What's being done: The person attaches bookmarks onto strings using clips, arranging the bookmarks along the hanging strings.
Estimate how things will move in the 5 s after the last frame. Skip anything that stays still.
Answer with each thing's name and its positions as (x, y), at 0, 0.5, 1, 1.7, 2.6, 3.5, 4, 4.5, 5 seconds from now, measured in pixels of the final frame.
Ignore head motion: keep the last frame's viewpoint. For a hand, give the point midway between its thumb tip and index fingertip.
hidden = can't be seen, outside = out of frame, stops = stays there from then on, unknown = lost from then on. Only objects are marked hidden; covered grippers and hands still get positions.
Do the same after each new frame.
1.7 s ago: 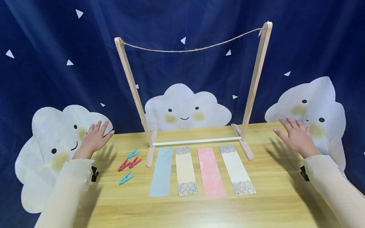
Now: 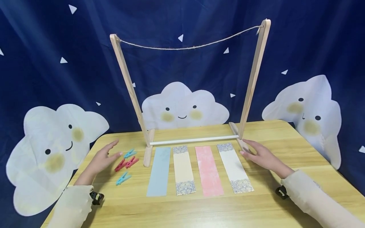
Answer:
cream bookmark with patterned ends: (234, 167) (234, 167) (234, 167) (232, 167) (230, 167) (231, 165) (227, 158) (223, 145) (223, 126)
red clothespin: (121, 165) (121, 165) (121, 165) (121, 164) (123, 162) (122, 155) (126, 150) (139, 133) (157, 122)
left hand: (118, 146) (120, 151) (121, 158) (122, 161) (124, 163) (121, 156) (126, 148) (138, 131) (156, 119)
right hand: (243, 146) (238, 152) (233, 159) (233, 161) (232, 166) (231, 155) (230, 150) (229, 139) (229, 122)

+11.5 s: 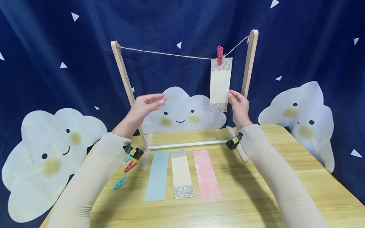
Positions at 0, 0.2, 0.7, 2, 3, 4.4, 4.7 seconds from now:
left hand: (163, 98) (158, 111) (139, 129) (124, 168) (125, 179) (127, 179) (125, 176)
right hand: (228, 91) (227, 94) (228, 107) (210, 160) (207, 166) stops

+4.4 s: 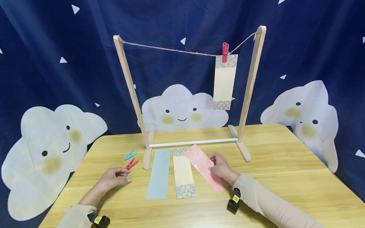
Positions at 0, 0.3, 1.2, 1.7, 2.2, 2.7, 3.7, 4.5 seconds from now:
pink bookmark: (206, 168) (207, 168) (213, 158) (208, 144) (201, 130) (200, 118) (198, 99) (199, 92)
blue clothespin: (125, 177) (123, 181) (132, 161) (148, 141) (163, 120) (172, 99) (187, 52) (192, 42)
left hand: (129, 178) (126, 175) (131, 156) (147, 137) (161, 114) (170, 93) (188, 42) (191, 31)
right hand: (209, 165) (210, 164) (215, 149) (213, 138) (207, 126) (207, 115) (206, 96) (206, 90)

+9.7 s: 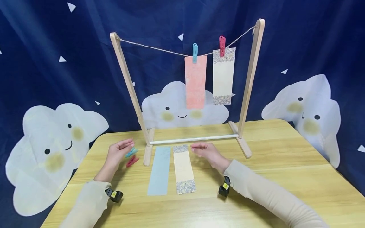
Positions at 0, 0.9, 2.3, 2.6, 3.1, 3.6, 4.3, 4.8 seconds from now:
cream bookmark with patterned ends: (184, 168) (184, 169) (182, 167) (184, 166) (186, 167) (187, 159) (182, 140) (178, 122)
red clothespin: (132, 161) (132, 161) (132, 158) (132, 158) (131, 159) (138, 151) (147, 125) (153, 104)
left hand: (131, 143) (130, 155) (136, 160) (136, 160) (135, 156) (140, 148) (147, 121) (153, 98)
right hand: (191, 150) (189, 164) (187, 169) (188, 166) (190, 162) (193, 156) (190, 141) (188, 125)

